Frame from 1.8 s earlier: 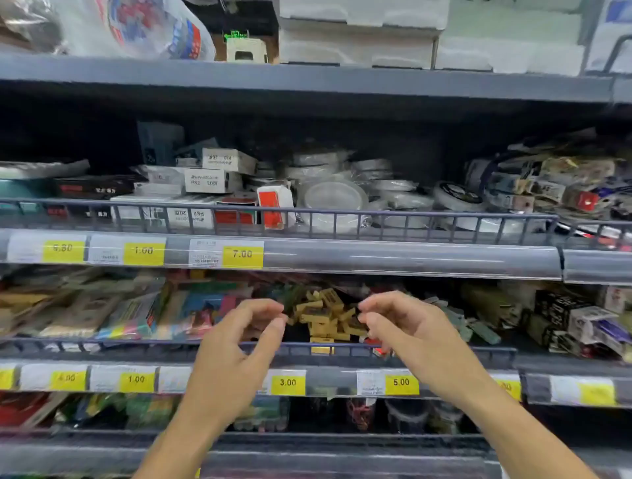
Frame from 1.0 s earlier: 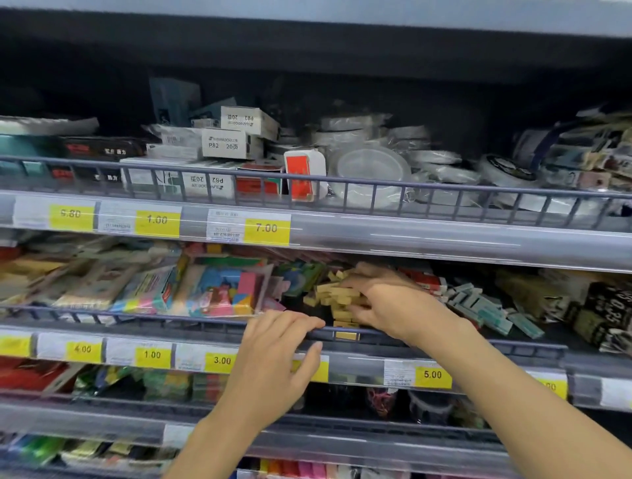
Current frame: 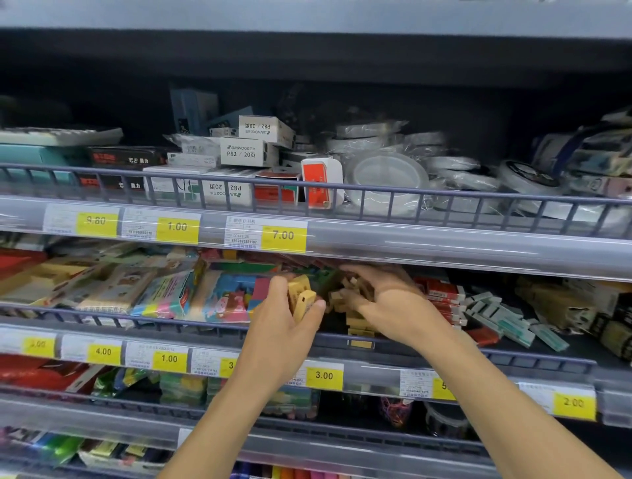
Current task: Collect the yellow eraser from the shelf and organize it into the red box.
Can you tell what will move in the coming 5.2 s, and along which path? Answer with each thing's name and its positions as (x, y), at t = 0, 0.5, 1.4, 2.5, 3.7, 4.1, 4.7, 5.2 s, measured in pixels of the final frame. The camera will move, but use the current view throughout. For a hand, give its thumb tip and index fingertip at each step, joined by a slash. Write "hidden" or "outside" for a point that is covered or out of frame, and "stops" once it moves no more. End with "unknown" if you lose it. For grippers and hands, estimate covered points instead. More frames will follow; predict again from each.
bunch of yellow erasers: (301, 296) (292, 289) (303, 298) (305, 300) (291, 315) (293, 312) (304, 303) (297, 308)
left hand: (321, 298)/(298, 305) (308, 293)/(301, 293) (318, 289)/(315, 288) (327, 275)/(324, 290) (322, 312)/(314, 296) (321, 306)/(316, 296) (338, 295)/(335, 295) (326, 307)/(317, 295)
right hand: (339, 291)/(338, 263) (347, 294)/(338, 279) (366, 286)/(359, 269) (327, 325)/(323, 298) (364, 319)/(358, 298) (363, 310)/(361, 295) (313, 329)/(320, 297) (389, 313)/(377, 290)

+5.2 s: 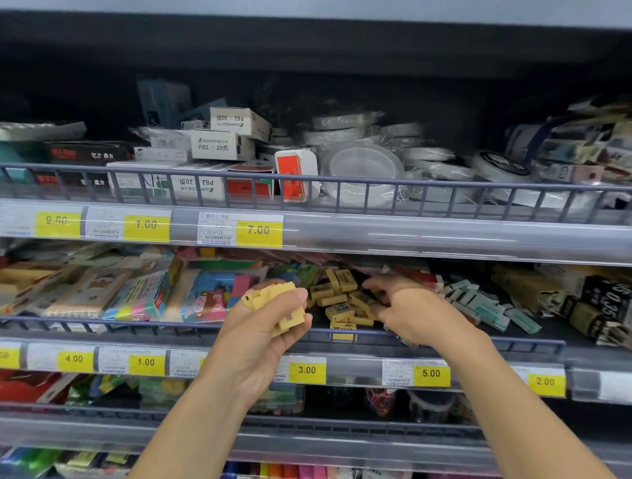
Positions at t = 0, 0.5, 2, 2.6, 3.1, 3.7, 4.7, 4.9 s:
bunch of yellow erasers: (275, 304) (270, 306) outside hidden outside outside outside outside
left hand: (305, 301)/(297, 289) (299, 301)/(290, 289) outside unknown
right hand: (370, 305)/(358, 282) (371, 304)/(359, 289) outside outside outside outside outside outside

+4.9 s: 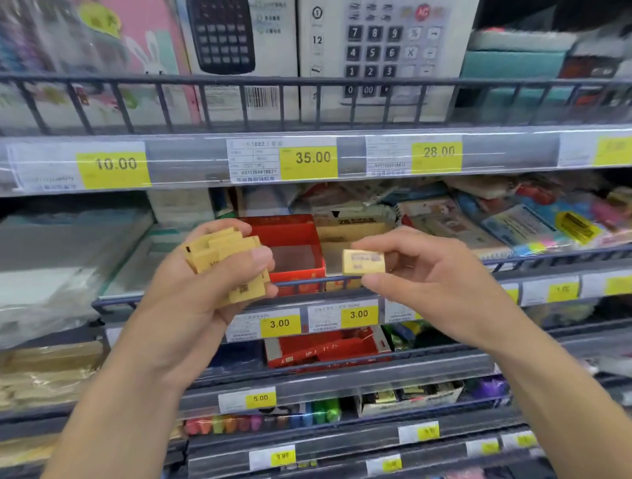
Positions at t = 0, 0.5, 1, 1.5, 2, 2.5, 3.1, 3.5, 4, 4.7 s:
bunch of yellow erasers: (227, 262) (249, 233) (243, 227) (240, 226) (249, 227) (267, 233) (251, 243) (249, 238) (244, 239) (255, 243)
yellow eraser: (363, 262) (369, 233) (360, 241) (359, 240) (353, 237) hidden hidden hidden hidden hidden
yellow eraser: hidden hidden hidden hidden hidden hidden (294, 242) (335, 234) (345, 258) (330, 246)
left hand: (265, 264)/(252, 228) (288, 228)/(271, 214) (283, 222)/(270, 211) (279, 218)/(272, 215) (287, 222)/(280, 219) (315, 225)/(304, 216) (282, 207)/(295, 215) (271, 210)/(274, 213) (264, 209)/(269, 212) (273, 209)/(279, 217)
right hand: (368, 279)/(354, 249) (372, 236)/(361, 225) (353, 256)/(348, 234) (356, 251)/(353, 237) (354, 240)/(360, 235) (304, 262)/(286, 209) (291, 260)/(298, 213) (335, 238)/(329, 208) (343, 266)/(329, 243) (328, 251)/(326, 238)

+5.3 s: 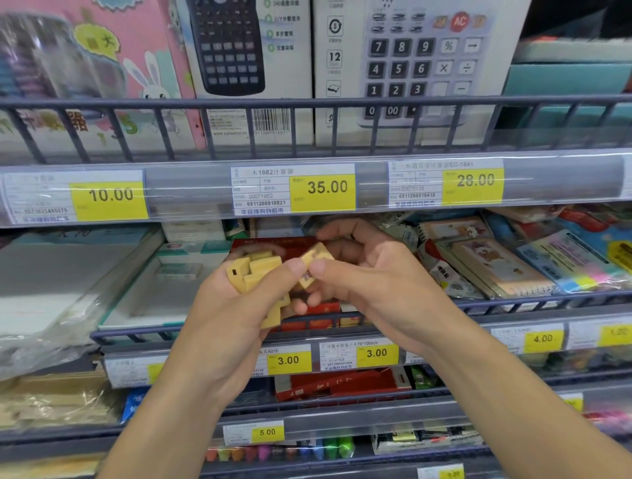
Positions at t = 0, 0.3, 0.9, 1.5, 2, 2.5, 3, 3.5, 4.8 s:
bunch of yellow erasers: (257, 284) (259, 283) (261, 280) (282, 280) (277, 275) (264, 279) (262, 284) (253, 280) (267, 292)
yellow eraser: (314, 264) (317, 276) (382, 270) (376, 266) hidden hidden hidden hidden hidden
yellow eraser: hidden hidden hidden hidden (299, 283) (316, 273) (320, 275) (363, 282) hidden
left hand: (315, 261)/(305, 258) (306, 260)/(303, 263) (296, 243)/(295, 269) (307, 257)/(308, 265) (293, 234)/(327, 269) (289, 245)/(293, 260) (296, 265)/(288, 261) (275, 247)/(272, 261) (286, 251)/(309, 274)
right hand: (314, 270)/(313, 244) (330, 292)/(322, 260) (390, 273)/(383, 261) (375, 261)/(370, 251) (293, 307)/(294, 259) (319, 282)/(324, 243) (327, 293)/(316, 252) (369, 285)/(362, 274) (328, 293)/(321, 272)

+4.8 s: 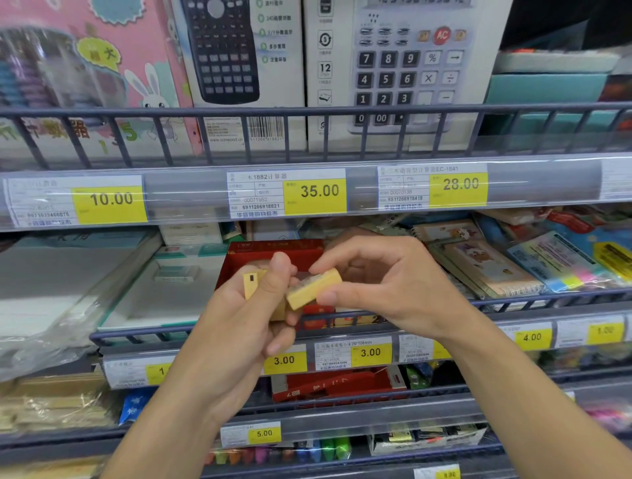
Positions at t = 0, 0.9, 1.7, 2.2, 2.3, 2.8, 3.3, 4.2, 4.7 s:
bunch of yellow erasers: (263, 292) (287, 300) (266, 296) (260, 291) (259, 292) (276, 288) hidden hidden hidden
yellow eraser: (314, 288) (337, 289) (370, 261) (349, 303) stops
yellow eraser: hidden hidden hidden hidden hidden hidden (311, 285) (358, 255) (351, 253)
yellow eraser: hidden hidden hidden hidden hidden hidden (251, 288) (254, 308) (261, 293)
left hand: (280, 252)/(303, 275) (335, 299)/(325, 297) (298, 273)/(297, 289) (284, 269)/(283, 278) (289, 271)/(283, 278) (294, 277)/(308, 277) (284, 273)/(308, 281) (270, 288)/(251, 285) (271, 287)/(276, 289)
right hand: (321, 293)/(315, 273) (346, 272)/(333, 264) (379, 271)/(369, 250) (356, 302)/(350, 293) (355, 303)/(349, 296) (337, 275)/(328, 260) (317, 314)/(299, 256) (362, 259)/(358, 247) (346, 263)/(340, 255)

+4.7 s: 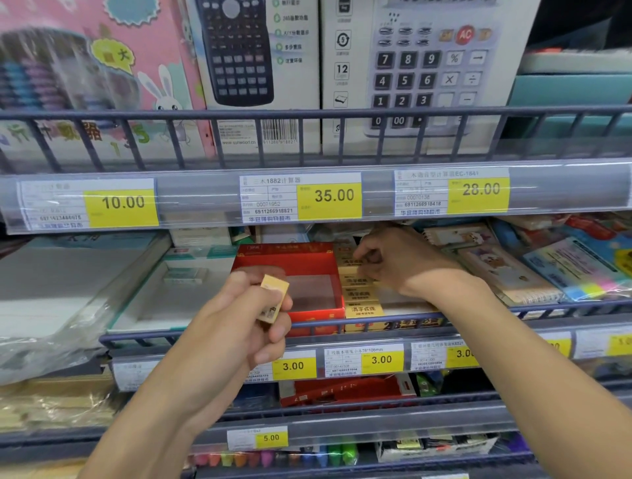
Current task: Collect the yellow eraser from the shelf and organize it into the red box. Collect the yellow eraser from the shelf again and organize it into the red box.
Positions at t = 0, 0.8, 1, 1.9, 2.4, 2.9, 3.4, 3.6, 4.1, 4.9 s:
yellow eraser: (272, 298) (330, 288) (334, 293) (350, 277) (407, 264) (388, 289) (393, 301) (393, 301) hidden hidden
left hand: (282, 292)/(286, 294) (303, 280)/(313, 276) (312, 293)/(319, 285) (359, 290)/(366, 294) (365, 313)/(345, 293) (355, 320)/(333, 319) (340, 312)/(339, 293) (321, 338)/(329, 322) outside outside
right hand: (356, 267)/(350, 258) (346, 268)/(334, 272) (348, 269)/(335, 280) (357, 307)/(348, 258) (415, 269)/(408, 256) (391, 294)/(383, 280) (402, 273)/(399, 267) (433, 336)/(425, 314) outside outside

